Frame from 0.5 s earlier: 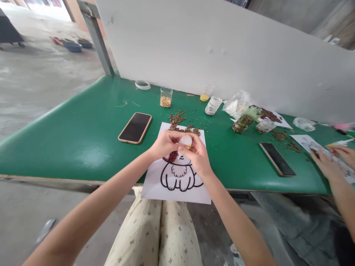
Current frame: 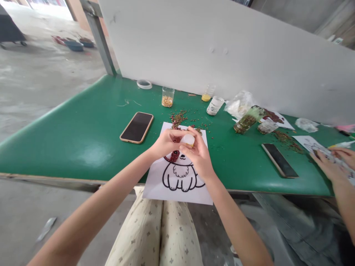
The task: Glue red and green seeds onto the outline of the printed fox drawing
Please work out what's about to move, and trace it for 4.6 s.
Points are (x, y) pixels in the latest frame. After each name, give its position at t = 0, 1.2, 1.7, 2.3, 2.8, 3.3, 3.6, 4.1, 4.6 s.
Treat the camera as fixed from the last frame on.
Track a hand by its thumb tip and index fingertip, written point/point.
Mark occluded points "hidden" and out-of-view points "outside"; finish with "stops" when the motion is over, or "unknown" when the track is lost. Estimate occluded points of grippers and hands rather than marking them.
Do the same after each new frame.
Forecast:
small white glue bottle: (187, 141) (185, 151) (185, 150) (188, 147) (177, 135) (158, 111) (159, 116) (157, 115) (155, 114)
left hand: (190, 148)/(196, 137) (173, 131)/(179, 126) (174, 132)/(179, 126) (173, 132)/(178, 126) (178, 122)/(185, 127) (165, 111)/(157, 99) (165, 116)/(157, 103) unknown
right hand: (183, 145)/(187, 130) (179, 152)/(181, 152) (179, 151)/(181, 151) (184, 147)/(186, 145) (181, 139)/(172, 137) (220, 124)/(218, 122) (217, 134)/(217, 136) (213, 138)/(213, 139) (186, 156)/(186, 159)

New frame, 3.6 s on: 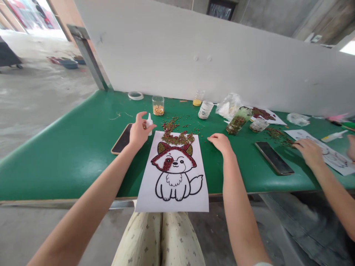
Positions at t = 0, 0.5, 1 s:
right hand: (210, 137)/(209, 139) (205, 142)/(206, 143) (178, 164)/(178, 167)

